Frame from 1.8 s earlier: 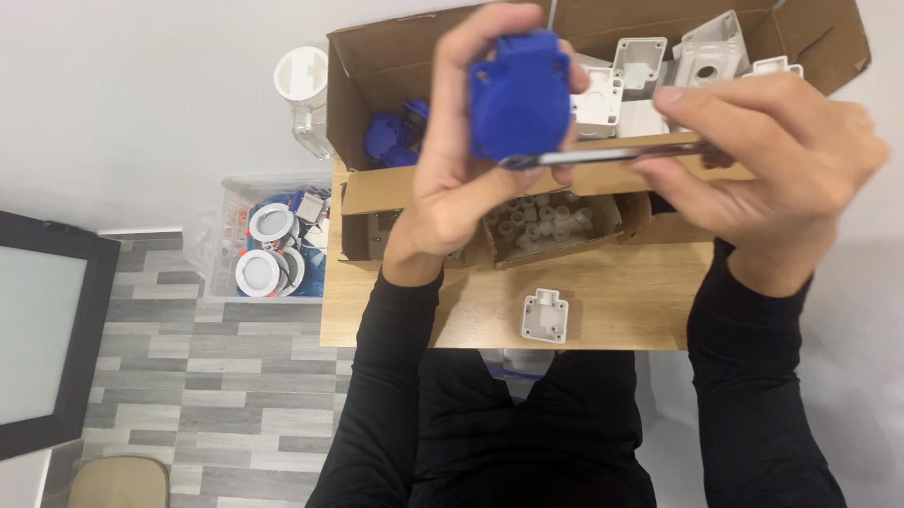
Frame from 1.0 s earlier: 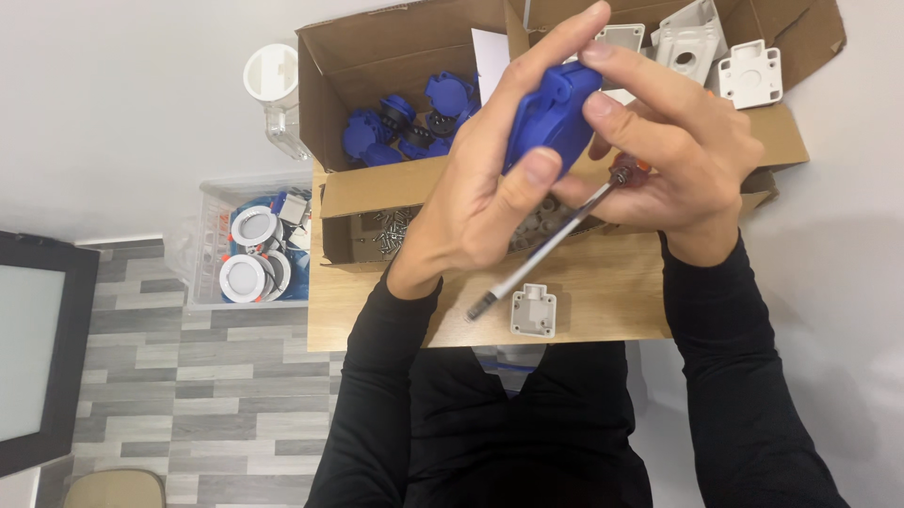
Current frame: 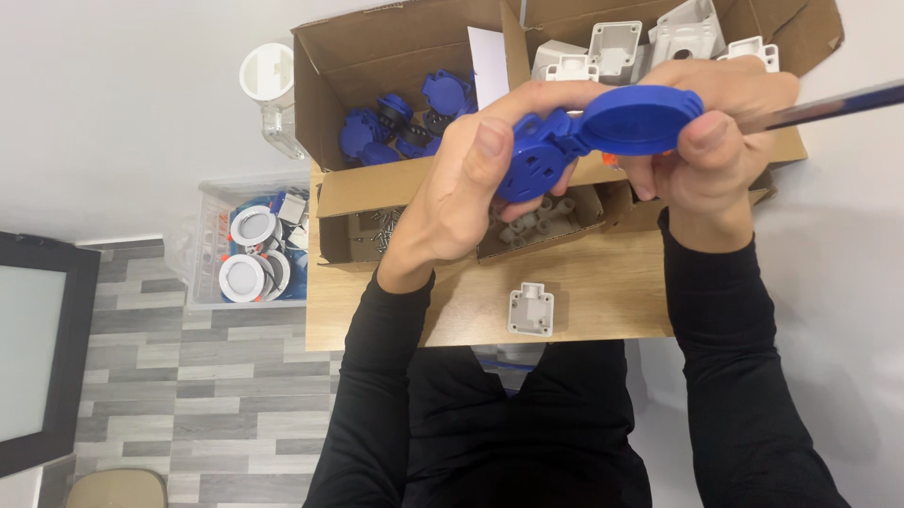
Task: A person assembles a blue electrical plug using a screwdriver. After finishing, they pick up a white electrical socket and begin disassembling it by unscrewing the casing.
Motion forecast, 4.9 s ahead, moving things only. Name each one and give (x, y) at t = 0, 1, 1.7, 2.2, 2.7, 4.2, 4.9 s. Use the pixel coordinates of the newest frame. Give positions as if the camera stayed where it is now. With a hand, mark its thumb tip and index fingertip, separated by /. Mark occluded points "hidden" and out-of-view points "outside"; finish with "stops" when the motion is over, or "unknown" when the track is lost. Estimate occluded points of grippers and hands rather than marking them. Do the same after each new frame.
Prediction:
blue flip-lid socket insert: (558, 144) (568, 144) (553, 137) (548, 119) (558, 135) (553, 148) (566, 144)
orange-handled screwdriver: (770, 121) (670, 214) (615, 216) (630, 221) (666, 218) (655, 224) (677, 224)
left hand: (496, 125)/(610, 100) (522, 150)/(600, 52) (532, 146)/(590, 41) (567, 160)/(570, 31) (587, 180)/(560, 59) (577, 213)/(571, 90) (575, 196)/(570, 96)
right hand: (698, 123)/(626, 150) (583, 229)/(612, 114) (541, 188)/(589, 118) (570, 187)/(611, 108) (599, 197)/(625, 67) (593, 178)/(610, 142) (610, 161)/(624, 81)

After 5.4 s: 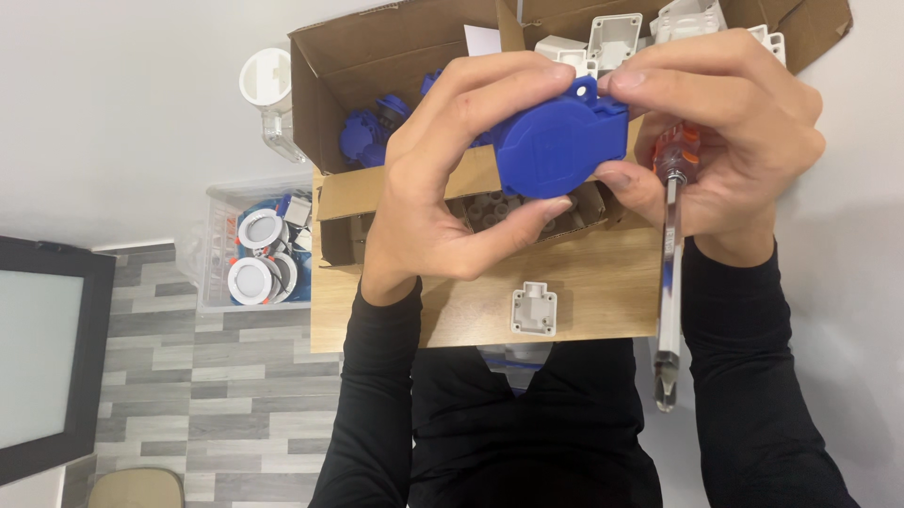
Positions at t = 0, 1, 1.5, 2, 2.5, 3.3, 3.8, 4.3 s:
blue flip-lid socket insert: (558, 143) (554, 150) (553, 150) (551, 148) (550, 149) (456, 81) (411, 78) hidden
orange-handled screwdriver: (672, 223) (665, 230) (665, 228) (662, 226) (659, 227) (584, 279) (514, 326) (514, 319)
white empty socket housing: (534, 309) (534, 309) (534, 309) (534, 309) (534, 309) (534, 309) (518, 316) (510, 320)
left hand: (570, 193)/(556, 80) (573, 199)/(554, 94) (574, 200)/(555, 95) (572, 198)/(557, 94) (573, 198)/(557, 94) (506, 100)/(438, 28) (433, 68)/(381, 57) (422, 70)/(389, 89)
right hand: (603, 163)/(626, 80) (600, 160)/(618, 92) (599, 161)/(615, 93) (599, 158)/(613, 90) (595, 161)/(608, 93) (522, 263)/(518, 214) (516, 335)/(513, 311) (534, 317)/(519, 305)

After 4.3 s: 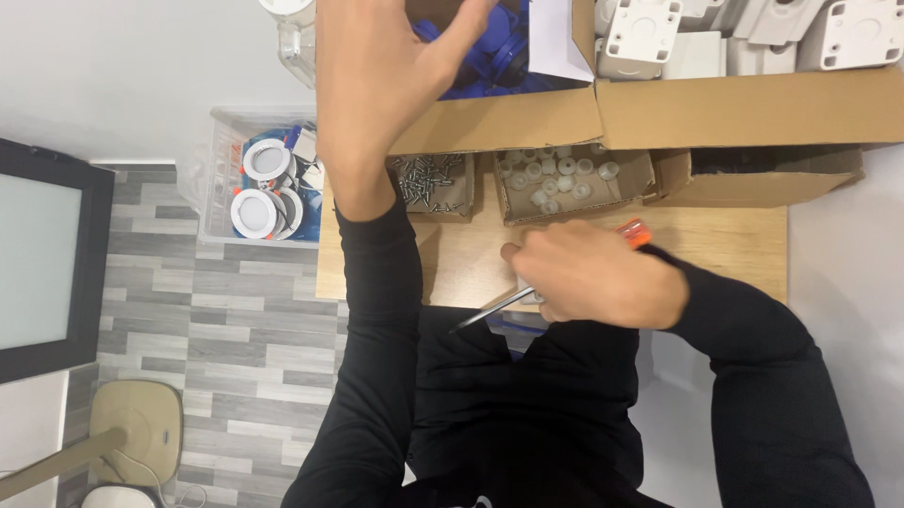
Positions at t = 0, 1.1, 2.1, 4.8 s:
orange-handled screwdriver: (534, 289) (712, 235) (734, 256) hidden
white empty socket housing: (531, 291) (656, 130) (698, 39) hidden
left hand: outside/(443, 7) (646, 193)/(706, 9) (647, 157)/outside (574, 37)/(531, 28)
right hand: (555, 291)/(541, 276) (623, 188)/(722, 111) (672, 180)/(781, 116) unknown

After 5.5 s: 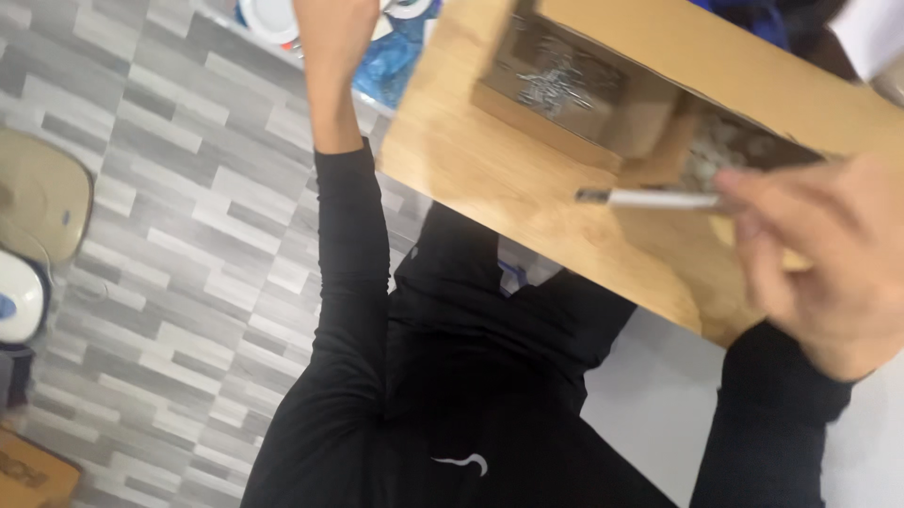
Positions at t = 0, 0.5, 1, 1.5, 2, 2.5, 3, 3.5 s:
orange-handled screwdriver: (718, 202) (623, 262) (665, 267) (709, 255) (719, 250) stops
assembled white and blue socket: hidden (434, 36) (453, 30) (419, 22) (316, 126) (412, 257) (603, 295) (643, 259)
right hand: (754, 193)/(731, 171) (619, 236)/(596, 244) (655, 253)/(650, 250) (696, 233)/(692, 240) (735, 267)/(728, 258) (752, 295)/(751, 286) (582, 314)/(635, 277) (610, 275)/(659, 241)

